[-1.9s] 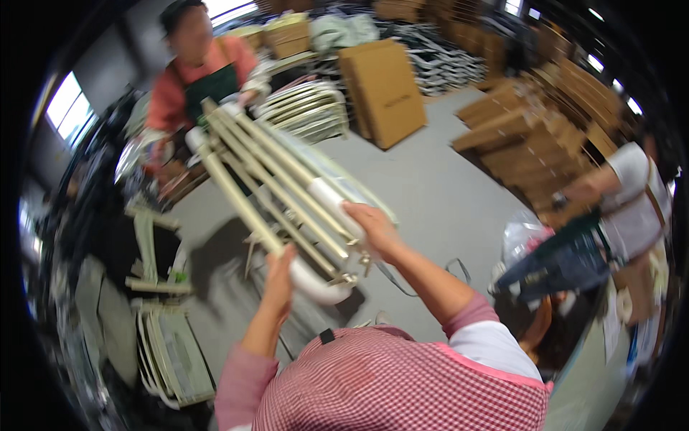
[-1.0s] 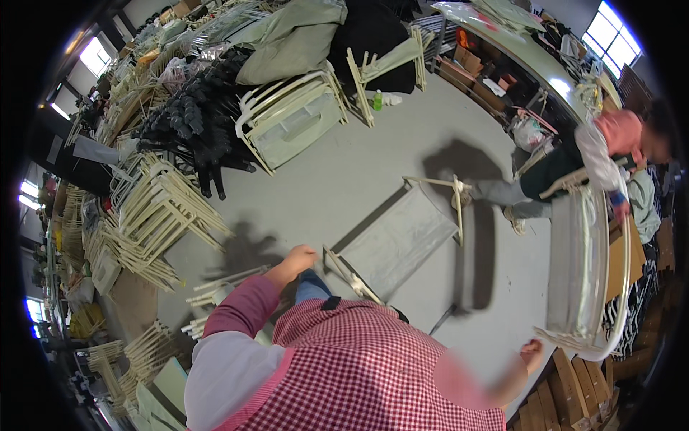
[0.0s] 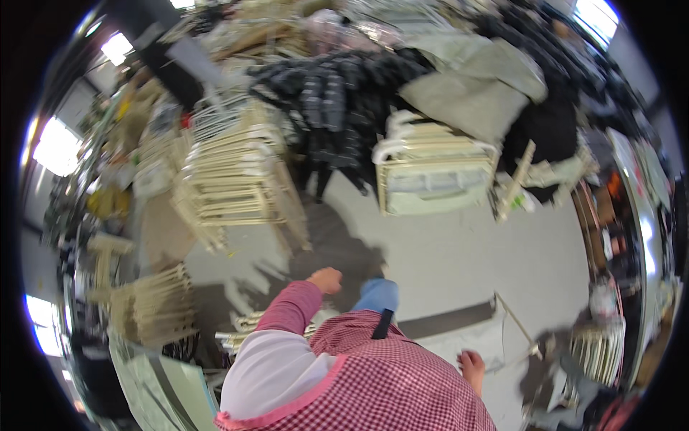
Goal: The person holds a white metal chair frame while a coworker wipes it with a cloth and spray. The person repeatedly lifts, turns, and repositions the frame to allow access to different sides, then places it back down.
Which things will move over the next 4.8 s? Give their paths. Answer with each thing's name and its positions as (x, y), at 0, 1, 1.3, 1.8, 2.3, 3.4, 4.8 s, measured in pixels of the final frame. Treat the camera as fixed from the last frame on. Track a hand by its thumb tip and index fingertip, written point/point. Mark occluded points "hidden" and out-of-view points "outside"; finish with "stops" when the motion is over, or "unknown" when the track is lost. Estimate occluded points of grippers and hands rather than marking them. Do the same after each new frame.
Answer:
cream folding tube frame with green fabric pockets: (436, 181) (446, 184) (454, 195) (443, 200) (489, 305) (535, 405) (537, 425)
left hand: (337, 287)/(337, 282) (419, 176)/(415, 158) (423, 192)/(435, 174) (417, 179)/(442, 168) (453, 269)/(506, 250) (533, 427)/(566, 394) outside
right hand: (462, 357)/(461, 355) (430, 315)/(424, 324) (408, 323)/(400, 332) (361, 339)/(353, 341) (393, 382)/(389, 380) outside/(466, 422) outside

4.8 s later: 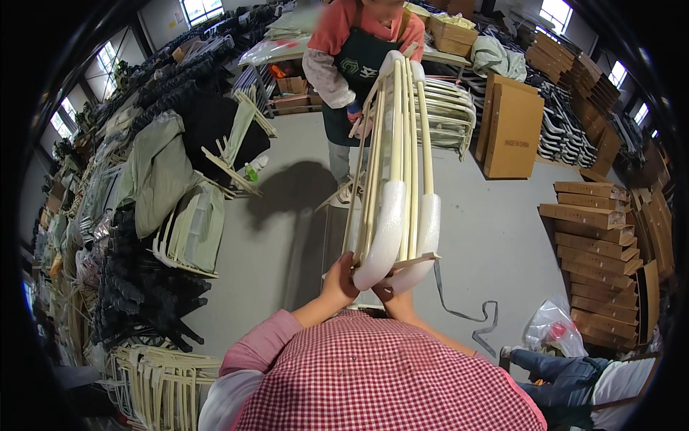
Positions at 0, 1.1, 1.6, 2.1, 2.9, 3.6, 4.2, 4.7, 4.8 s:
cream folding tube frame with green fabric pockets: (396, 172) (354, 210) (354, 239) (355, 255) (352, 283) (359, 283) (370, 286) (358, 290) (357, 288)
left hand: (363, 277)/(355, 261) (291, 281)/(287, 270) (295, 297)/(290, 288) (300, 311)/(298, 304) (327, 310)/(328, 308) (333, 309)/(338, 312) (343, 309)/(352, 311) (339, 313)/(345, 316) (338, 314)/(344, 316)
right hand: (371, 285)/(375, 278) (435, 278)/(441, 265) (422, 302)/(421, 298) (418, 313)/(416, 311) (407, 332)/(416, 322) (386, 315)/(383, 318) (396, 312)/(393, 319) (392, 318)/(389, 322) (392, 318)/(389, 322)

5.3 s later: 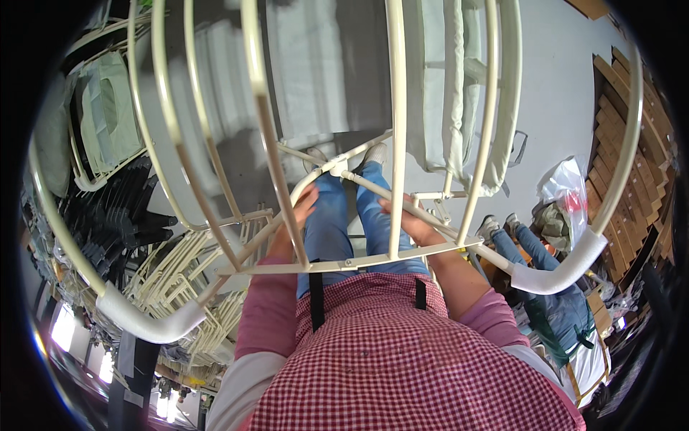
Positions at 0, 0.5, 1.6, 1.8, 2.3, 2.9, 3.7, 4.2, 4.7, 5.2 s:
cream folding tube frame with green fabric pockets: (332, 119) (329, 42) (309, 121) (307, 117) (274, 92) (296, 62) (260, 43) (218, 46) (210, 15) (176, 36)
cross-legged base with gray fabric shelf: (332, 70) (332, 70) (332, 70) (327, 69) (307, 73) (303, 92) (242, 203) outside stops
left hand: (302, 197)/(308, 190) (208, 202)/(188, 187) (128, 269)/(115, 258) (129, 267)/(120, 262) (140, 270)/(137, 263) (144, 261)/(139, 252) (132, 316)/(124, 306) (119, 331)/(109, 322) (132, 343)/(118, 333) (132, 365)/(115, 357)
right hand: (387, 206)/(385, 204) (492, 188)/(501, 174) (560, 256)/(573, 222) (552, 256)/(581, 230) (550, 249)/(578, 233) (546, 243)/(587, 244) (551, 291)/(546, 284) (555, 277)/(552, 267) (527, 278)/(521, 267) (513, 289)/(509, 284)

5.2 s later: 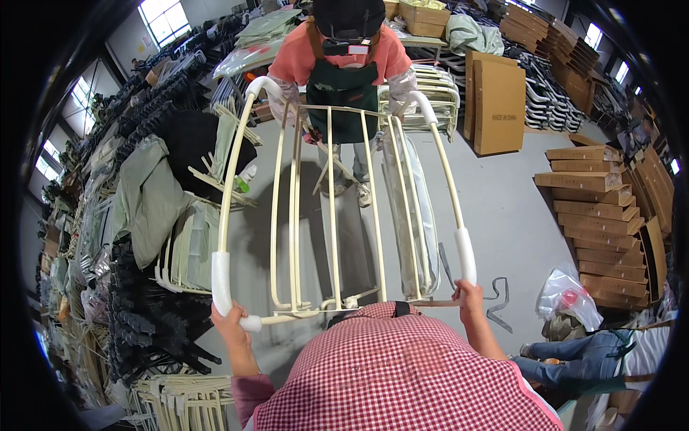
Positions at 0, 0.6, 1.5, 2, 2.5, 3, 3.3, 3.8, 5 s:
cream folding tube frame with green fabric pockets: (347, 205) (346, 212) (359, 199) (334, 172) (374, 142) (398, 138) (417, 110) stops
left hand: (238, 307)/(229, 296) (234, 293)/(227, 284) (248, 285)/(240, 270) (245, 260)/(233, 244) (404, 228)/(359, 191) (402, 254)/(399, 225) (245, 288)/(244, 280) (196, 317)/(195, 318) (186, 269)/(179, 269)
right hand: (457, 282)/(457, 285) (446, 294)/(447, 296) (467, 268)/(464, 272) (449, 242)/(436, 239) (489, 188)/(452, 182) (472, 156)/(459, 153) (472, 224)/(461, 223) (292, 258)/(294, 261) (242, 313)/(251, 317)

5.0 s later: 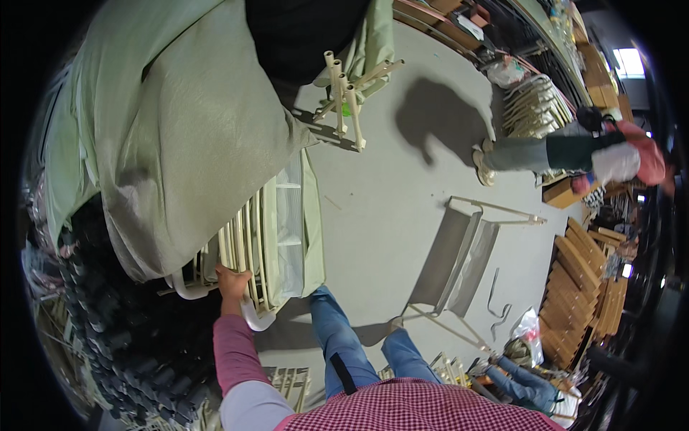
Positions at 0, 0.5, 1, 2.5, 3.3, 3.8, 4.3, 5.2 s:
cream folding tube frame with green fabric pockets: (271, 237) (299, 259) (440, 373) (582, 332) (608, 301) (614, 314) (594, 308) (554, 289)
left hand: (245, 269)/(217, 258) (253, 267)/(226, 253) (435, 373)/(429, 356) (532, 375)/(534, 361) (561, 368)/(554, 363) (561, 375)/(553, 370) (557, 359)/(547, 350) (513, 350)/(512, 347)
right hand: (449, 394)/(449, 390) (427, 404)/(426, 402) (424, 397)/(422, 390) (570, 373)/(574, 359) (570, 356)/(574, 346) (568, 362)/(569, 353) (567, 360)/(569, 354) (528, 346)/(529, 342)

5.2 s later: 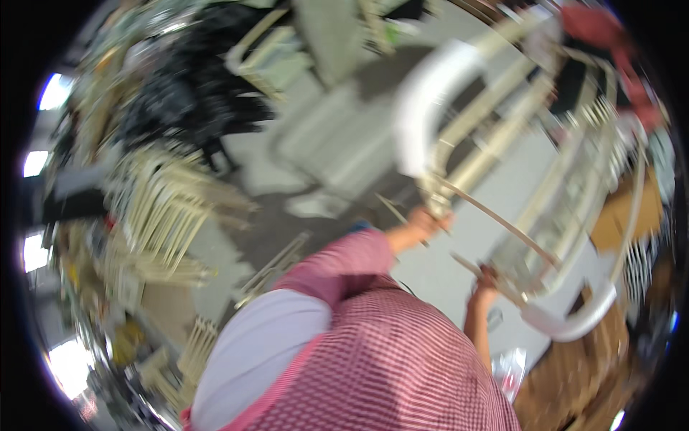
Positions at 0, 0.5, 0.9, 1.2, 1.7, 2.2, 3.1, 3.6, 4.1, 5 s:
cream folding tube frame with green fabric pockets: (533, 178) (494, 204) (485, 215) (476, 213) (465, 230) (453, 230) (455, 236) (453, 236) (452, 203) (448, 186)
cross-legged base with gray fabric shelf: (459, 190) (459, 190) (459, 190) (459, 190) (457, 195) (456, 193) (449, 194) (443, 191) (437, 175) (437, 175)
left hand: (448, 222)/(448, 216) (427, 213)/(424, 219) (424, 216)/(422, 221) (424, 217)/(425, 218) (421, 220)/(419, 229) (420, 226)/(419, 230) (430, 225)/(429, 229) (426, 224)/(426, 224) (376, 187)/(388, 196) (358, 109)/(356, 122)
right hand: (484, 269)/(489, 267) (464, 271)/(466, 265) (459, 272)/(462, 267) (463, 270)/(466, 266) (462, 278)/(463, 275) (463, 275)/(462, 273) (465, 277)/(462, 276) (468, 278)/(464, 276) (449, 262)/(446, 260) (425, 248)/(421, 246)

